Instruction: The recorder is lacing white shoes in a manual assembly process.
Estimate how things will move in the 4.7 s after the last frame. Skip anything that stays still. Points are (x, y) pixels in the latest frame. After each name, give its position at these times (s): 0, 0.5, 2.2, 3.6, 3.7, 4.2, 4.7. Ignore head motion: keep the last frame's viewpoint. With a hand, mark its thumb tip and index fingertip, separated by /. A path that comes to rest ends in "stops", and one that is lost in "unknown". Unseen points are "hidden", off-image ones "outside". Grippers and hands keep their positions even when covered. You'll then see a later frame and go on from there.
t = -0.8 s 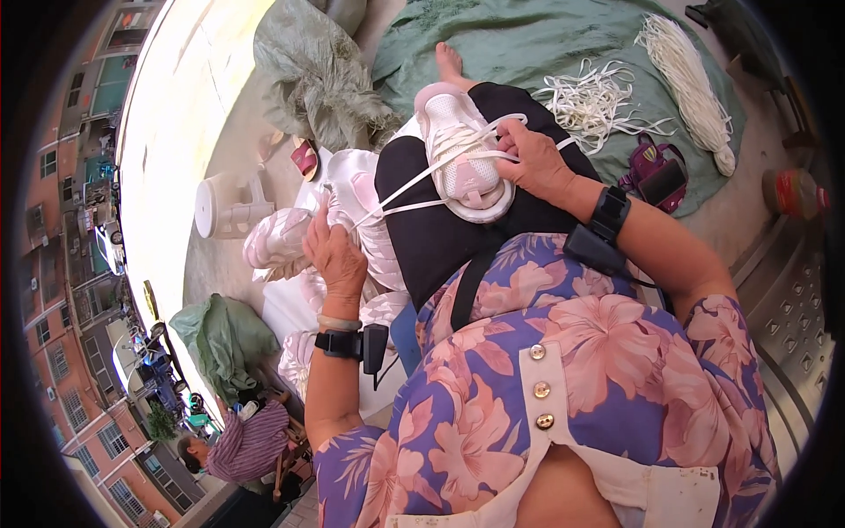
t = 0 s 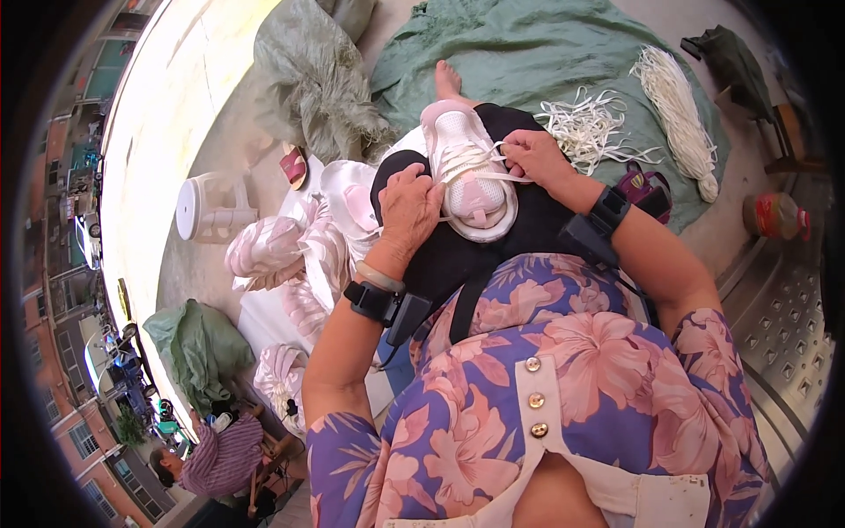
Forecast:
left hand: (437, 189)/(430, 188) (439, 207)/(436, 207) (448, 191)/(446, 188) (435, 173)/(432, 167) (435, 190)/(432, 182) (450, 193)/(446, 183) (449, 190)/(452, 181)
right hand: (501, 148)/(500, 149) (498, 140)/(493, 154) outside (493, 175)/(492, 168) stops

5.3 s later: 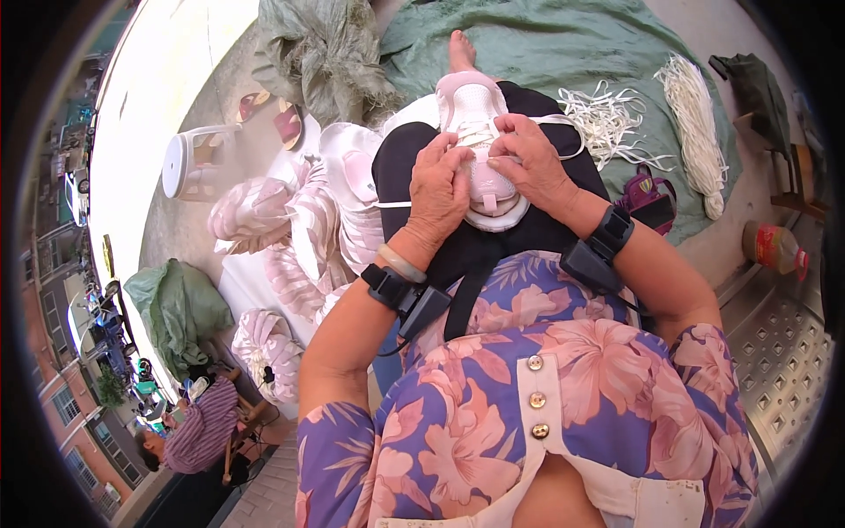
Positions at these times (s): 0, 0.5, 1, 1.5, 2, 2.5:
left hand: (462, 166)/(466, 153) (474, 155)/(467, 152) (332, 180)/(330, 185) (422, 181)/(423, 160) (329, 219)/(326, 215) (323, 229)/(322, 227)
right hand: (497, 160)/(500, 155) (508, 174)/(512, 167) (544, 104)/(543, 101) (522, 128)/(524, 143) (527, 156)/(533, 157) (570, 164)/(571, 152)

